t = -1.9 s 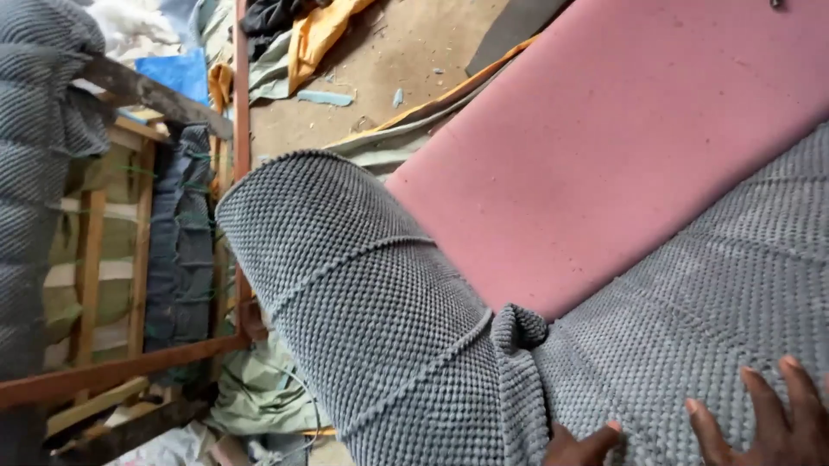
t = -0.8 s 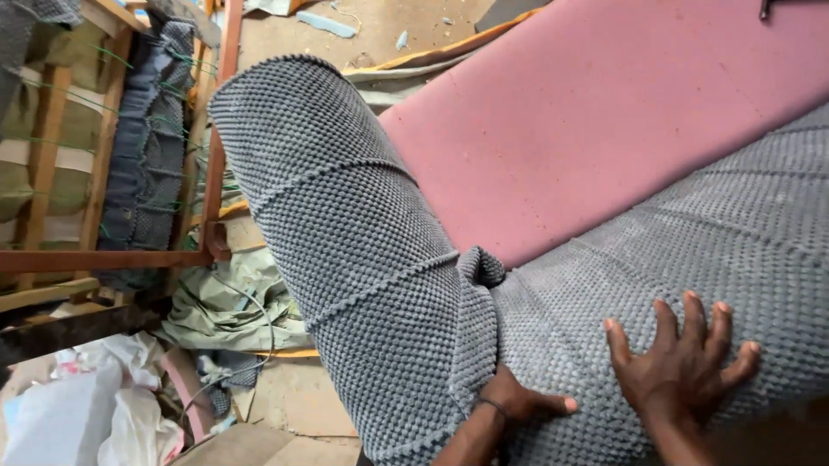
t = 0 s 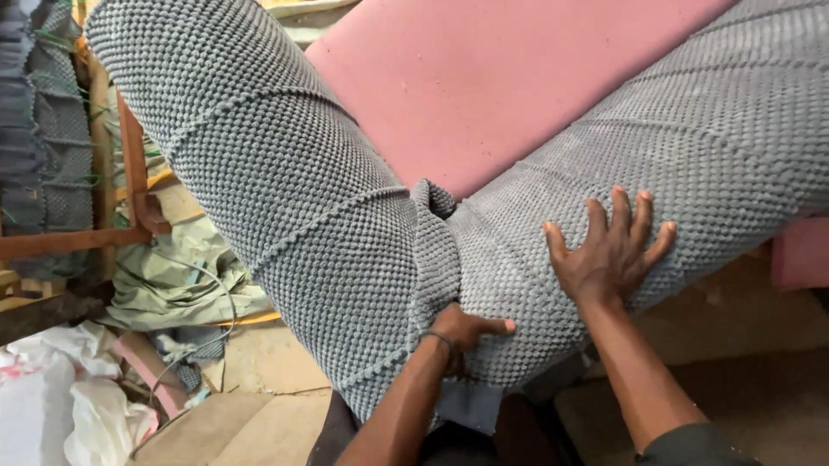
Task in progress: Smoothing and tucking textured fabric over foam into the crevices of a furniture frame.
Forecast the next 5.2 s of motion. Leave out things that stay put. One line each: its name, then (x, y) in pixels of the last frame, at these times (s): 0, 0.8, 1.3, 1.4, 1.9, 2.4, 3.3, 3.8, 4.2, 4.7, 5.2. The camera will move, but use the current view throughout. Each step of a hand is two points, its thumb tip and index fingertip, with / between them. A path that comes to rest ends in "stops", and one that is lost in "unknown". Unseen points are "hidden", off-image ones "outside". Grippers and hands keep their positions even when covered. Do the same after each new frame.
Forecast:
grey textured upholstery fabric: (589, 207) (574, 223) (562, 221) (567, 220) (585, 215) (594, 214) (641, 212) (707, 181) (662, 190) (644, 164) (646, 171)
left hand: (516, 324)/(491, 317) (505, 318)/(459, 304) (571, 350)/(523, 270) (579, 349)/(529, 263) (581, 349)/(530, 262) (584, 337)/(532, 261) (578, 317)/(541, 260) (574, 289)/(543, 258) (683, 288)/(653, 243) (643, 262)/(609, 219) (673, 284)/(590, 195)
right hand: (551, 222)/(593, 205) (551, 225)/(589, 209) (558, 226)/(587, 213) (559, 227)/(589, 211) (556, 225)/(589, 208) (554, 225)/(589, 208) (794, 76)/outside (594, 273)/(578, 238) (688, 273)/(664, 236) (641, 238)/(613, 204) (615, 220)/(592, 186)

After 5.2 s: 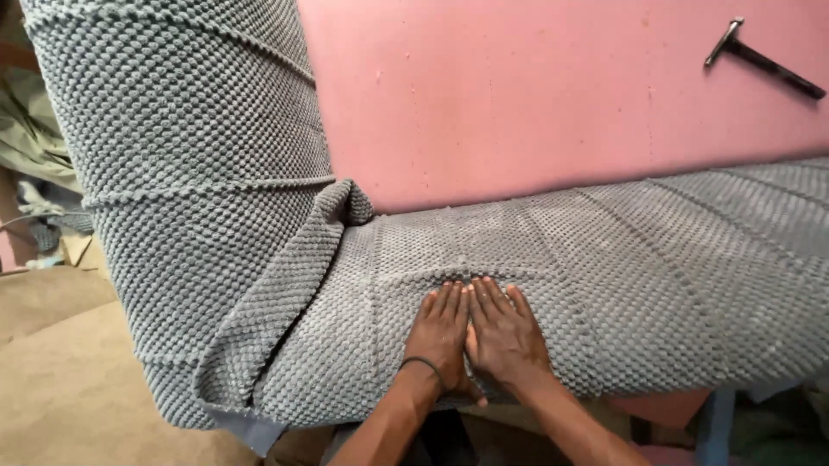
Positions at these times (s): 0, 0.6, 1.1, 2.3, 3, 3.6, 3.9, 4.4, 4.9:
grey textured upholstery fabric: (518, 298) (510, 294) (502, 277) (503, 227) (512, 238) (501, 232) (499, 227) (500, 237) (499, 234)
left hand: (484, 403)/(468, 289) (488, 332)/(465, 269) (498, 293)/(457, 256) (477, 231)/(447, 217) (457, 209)/(449, 215) (448, 201)/(447, 206) (452, 205)/(450, 211) (452, 216)/(448, 227) (451, 205)/(444, 216)
right hand: (469, 328)/(468, 287) (460, 290)/(465, 274) (448, 232)/(465, 232) (443, 195)/(448, 205) (450, 203)/(454, 209) (450, 192)/(452, 198) (452, 189)/(449, 203) (455, 199)/(456, 204) (454, 203)/(458, 210)

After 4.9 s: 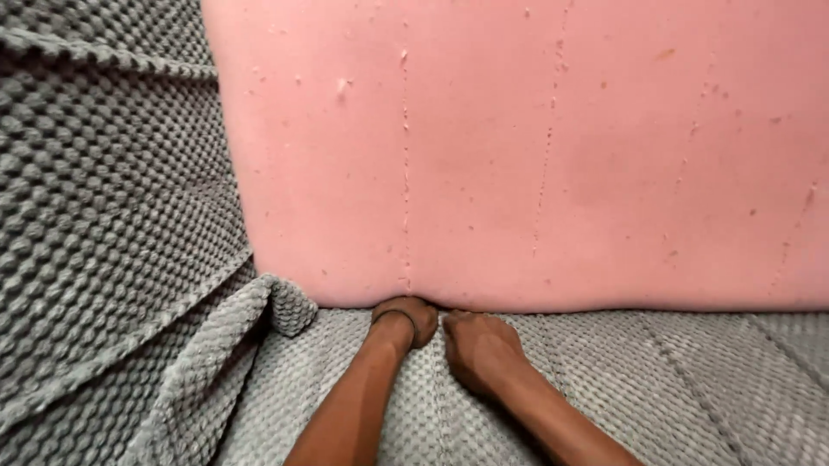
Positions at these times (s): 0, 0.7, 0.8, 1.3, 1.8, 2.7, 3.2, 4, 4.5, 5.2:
grey textured upholstery fabric: (512, 388) (507, 397) (506, 400) (496, 436) outside outside stops
left hand: (440, 305)/(427, 307) (433, 307)/(424, 311) (440, 311)/(429, 312) (354, 392)/(346, 353) (339, 419)/(329, 375) outside outside outside outside outside
right hand: (447, 333)/(451, 336) (443, 308)/(453, 315) (437, 307)/(453, 318) (444, 309)/(462, 309) outside/(365, 453) outside outside outside outside outside

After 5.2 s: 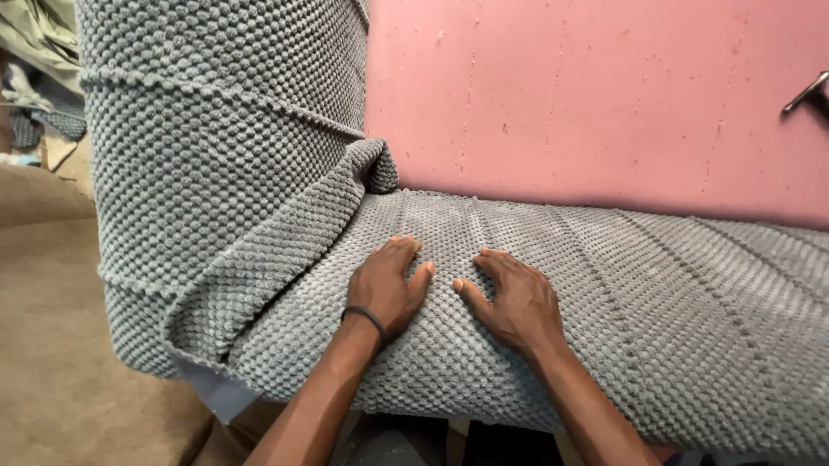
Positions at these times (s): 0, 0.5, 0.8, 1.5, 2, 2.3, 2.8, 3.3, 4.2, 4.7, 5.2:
grey textured upholstery fabric: (531, 317) (540, 339) (536, 328) (519, 297) (510, 270) (507, 250) (513, 235) (506, 232) (495, 232) stops
left hand: (428, 267)/(418, 247) (412, 404)/(391, 354) (415, 421)/(387, 355) (394, 334)/(395, 268) (403, 317)/(394, 245) (409, 297)/(399, 232) (418, 260)/(402, 217) (432, 232)/(400, 212) (439, 217)/(403, 191) (432, 191)/(408, 185) (432, 195)/(409, 197)
right hand: (459, 282)/(476, 262) (429, 399)/(413, 352) (416, 411)/(391, 364) (385, 316)/(392, 273) (381, 273)/(385, 249) (383, 261)/(392, 233) (394, 237)/(396, 219) (406, 183)/(413, 191) (404, 176)/(413, 183) (423, 174)/(419, 181) (414, 176)/(416, 185)

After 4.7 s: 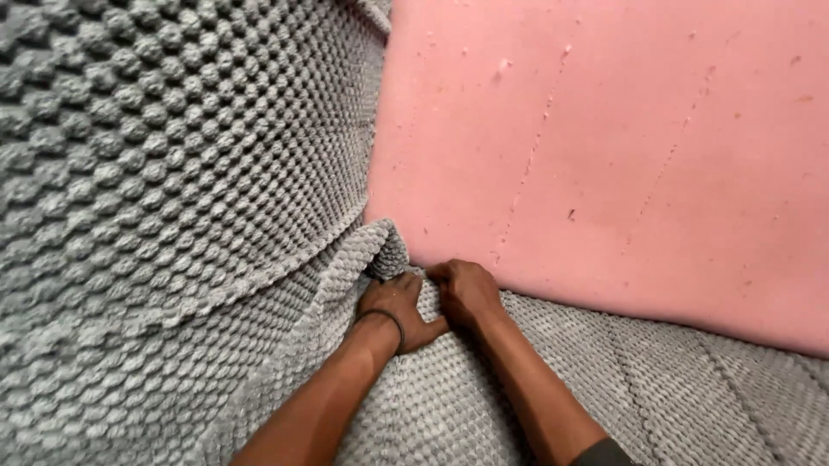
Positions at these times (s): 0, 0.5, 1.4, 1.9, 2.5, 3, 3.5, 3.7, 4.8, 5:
grey textured upholstery fabric: (531, 382) (525, 369) (533, 372) (528, 379) (526, 383) (524, 378) (520, 362) (513, 359) (521, 365) (504, 361)
left hand: (452, 319)/(419, 279) (452, 331)/(419, 303) (456, 322)/(417, 301) (455, 318)/(422, 290) (422, 293)/(411, 283) (425, 280)/(409, 286) (433, 251)/(409, 258) (427, 249)/(404, 263) (424, 292)/(414, 275) (428, 290)/(416, 279)
right hand: (442, 282)/(435, 283) (428, 268)/(430, 276) (414, 263)/(415, 258) (424, 274)/(425, 268) (430, 294)/(429, 285) (421, 275)/(436, 287) (424, 254)/(426, 254) (429, 250)/(432, 252) (447, 256)/(444, 256) (425, 258)/(422, 264)

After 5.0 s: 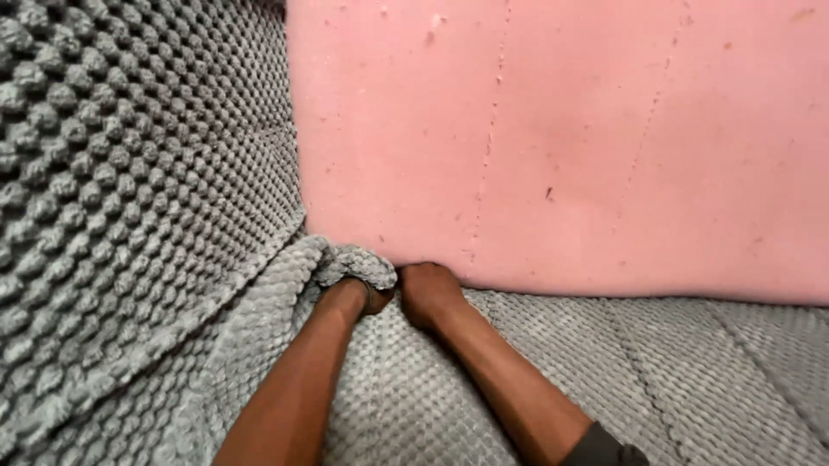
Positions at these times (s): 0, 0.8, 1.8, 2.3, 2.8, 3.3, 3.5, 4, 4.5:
grey textured upholstery fabric: (512, 382) (513, 378) (517, 387) (518, 396) outside outside outside outside outside
left hand: (419, 306)/(405, 295) (381, 308)/(377, 296) (387, 279)/(386, 274) (398, 283)/(397, 284) (391, 410)/(379, 358) outside outside outside outside
right hand: (406, 277)/(405, 283) (408, 283)/(425, 283) (429, 317)/(436, 318) (421, 289)/(426, 281) (481, 448)/(489, 330) outside outside outside outside

